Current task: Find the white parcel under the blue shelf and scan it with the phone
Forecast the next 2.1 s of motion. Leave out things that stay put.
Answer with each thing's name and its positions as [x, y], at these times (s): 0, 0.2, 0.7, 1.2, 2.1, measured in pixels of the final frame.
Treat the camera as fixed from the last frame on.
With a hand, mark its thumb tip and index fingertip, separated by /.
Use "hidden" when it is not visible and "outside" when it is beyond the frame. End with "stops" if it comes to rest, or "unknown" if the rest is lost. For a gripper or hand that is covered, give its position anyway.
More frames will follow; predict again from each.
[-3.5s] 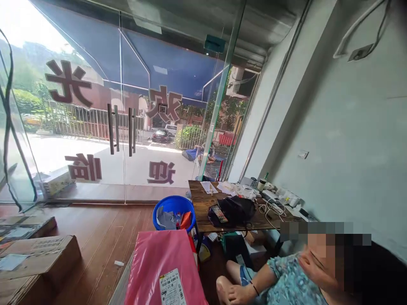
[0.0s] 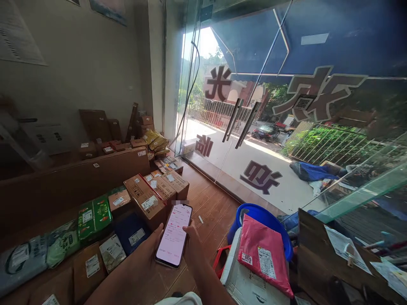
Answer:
smartphone: [174, 235] [172, 233] [173, 235] [175, 234] [179, 228]
left hand: [165, 221]/[181, 233] [164, 222]/[178, 238] [167, 206]/[169, 217] [170, 204]/[173, 213] [172, 207]/[177, 210]
right hand: [183, 227]/[182, 220] [183, 224]/[178, 220] [188, 222]/[176, 215] [190, 221]/[178, 215] [191, 216]/[179, 211]

